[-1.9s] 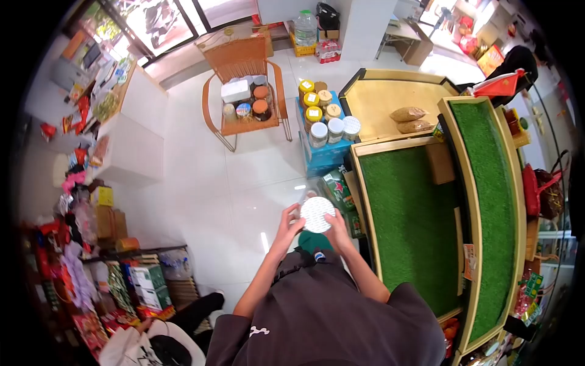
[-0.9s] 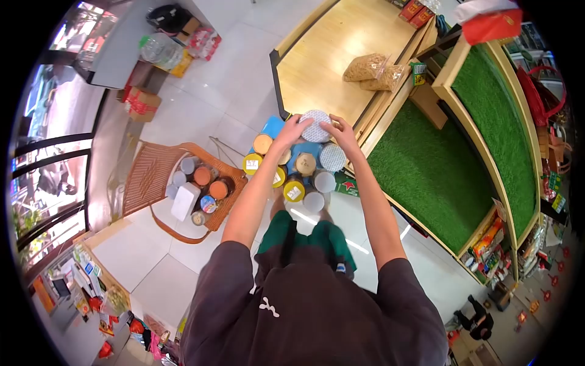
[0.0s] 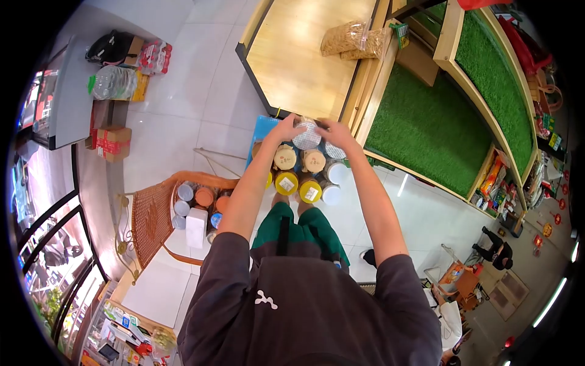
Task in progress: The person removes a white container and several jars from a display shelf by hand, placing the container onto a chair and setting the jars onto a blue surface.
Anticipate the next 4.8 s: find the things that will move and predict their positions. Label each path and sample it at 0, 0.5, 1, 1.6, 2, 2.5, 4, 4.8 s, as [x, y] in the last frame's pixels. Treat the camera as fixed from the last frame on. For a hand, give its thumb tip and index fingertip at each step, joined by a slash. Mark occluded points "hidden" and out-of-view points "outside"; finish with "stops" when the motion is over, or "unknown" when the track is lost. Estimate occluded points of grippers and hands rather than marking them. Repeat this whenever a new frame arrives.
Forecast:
wide clear jar with patterned silver lid: [335, 149] [335, 149] [335, 149] [336, 144] [363, 134] [425, 186] [446, 248] [521, 199]
left hand: [307, 127]/[299, 118] [300, 122]/[295, 118] [317, 125]/[311, 110] [339, 138]/[324, 131] [366, 139]/[362, 125] [421, 208]/[431, 175] [450, 250]/[447, 235] [490, 195]/[486, 182]
right hand: [314, 129]/[320, 118] [366, 196]/[367, 193] [355, 182]/[352, 182] [341, 144]/[343, 141] [361, 138]/[361, 132] [424, 193]/[420, 181] [446, 255]/[442, 245] [524, 211]/[518, 198]

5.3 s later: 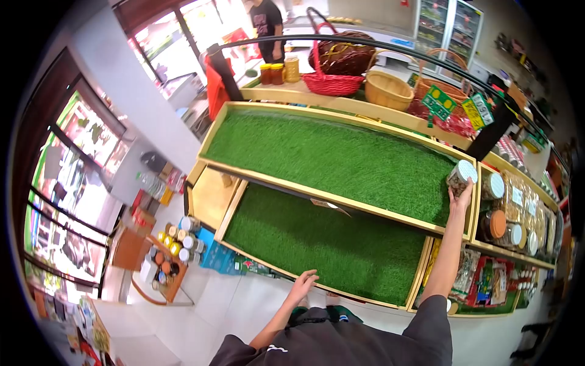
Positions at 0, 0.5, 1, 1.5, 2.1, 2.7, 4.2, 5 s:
wide clear jar with patterned silver lid: [188, 224] [188, 224] [188, 224] [188, 224] [188, 224] [188, 224] [192, 223] [178, 270]
left hand: [314, 276]/[314, 271] [421, 217]/[423, 203] [456, 171]/[446, 160] [454, 170]/[445, 158] [232, 284]/[231, 280] [231, 362]/[234, 362] [159, 271]/[163, 271] [172, 271]/[178, 263]
right hand: [470, 177]/[466, 180] [466, 180]/[463, 180] [462, 180]/[460, 182] [468, 173]/[463, 175] [277, 258]/[280, 252] [265, 289]/[273, 289] [191, 220]/[200, 214] [178, 272]/[187, 269]

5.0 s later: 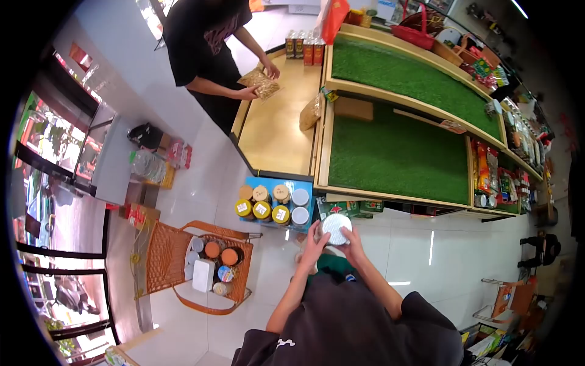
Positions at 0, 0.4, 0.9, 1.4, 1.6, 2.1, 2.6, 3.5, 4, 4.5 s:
wide clear jar with patterned silver lid: [336, 230] [329, 247] [395, 248] [454, 259] [465, 260] [488, 219] [510, 146] [497, 123] stops
left hand: [327, 235]/[318, 224] [320, 251]/[315, 244] [389, 246]/[382, 241] [460, 255]/[446, 250] [469, 256]/[456, 251] [488, 217]/[480, 210] [511, 149]/[504, 138] [501, 126]/[493, 121] [471, 184]/[467, 179] [396, 312]/[396, 311]
right hand: [344, 229]/[342, 223] [338, 246]/[340, 241] [403, 247]/[399, 245] [460, 261]/[452, 261] [472, 262]/[463, 262] [492, 223]/[487, 224] [513, 153]/[510, 148] [502, 126]/[496, 124] [480, 168]/[479, 164] [416, 220]/[412, 218]

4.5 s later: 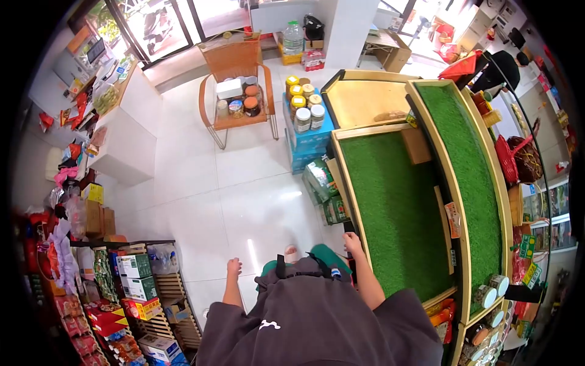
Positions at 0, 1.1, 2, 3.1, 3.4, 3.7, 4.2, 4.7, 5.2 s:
small clear jar with plain white lid: [303, 119] [303, 119] [304, 121] [307, 162] [310, 204] [310, 256] [359, 296] [483, 277] [511, 263]
left hand: [236, 258]/[238, 260] [292, 120]/[291, 126] [299, 113]/[298, 120] [308, 155]/[314, 155] [314, 197]/[317, 195] [318, 255]/[324, 250] [355, 296]/[373, 290] [484, 274]/[486, 264] [516, 261]/[511, 260]
right hand: [342, 235]/[344, 234] [320, 128]/[314, 138] [305, 117]/[308, 122] [313, 157]/[312, 156] [315, 202]/[318, 201] [315, 259]/[318, 256] [361, 304]/[365, 305] [486, 282]/[488, 282] [514, 267]/[514, 262]

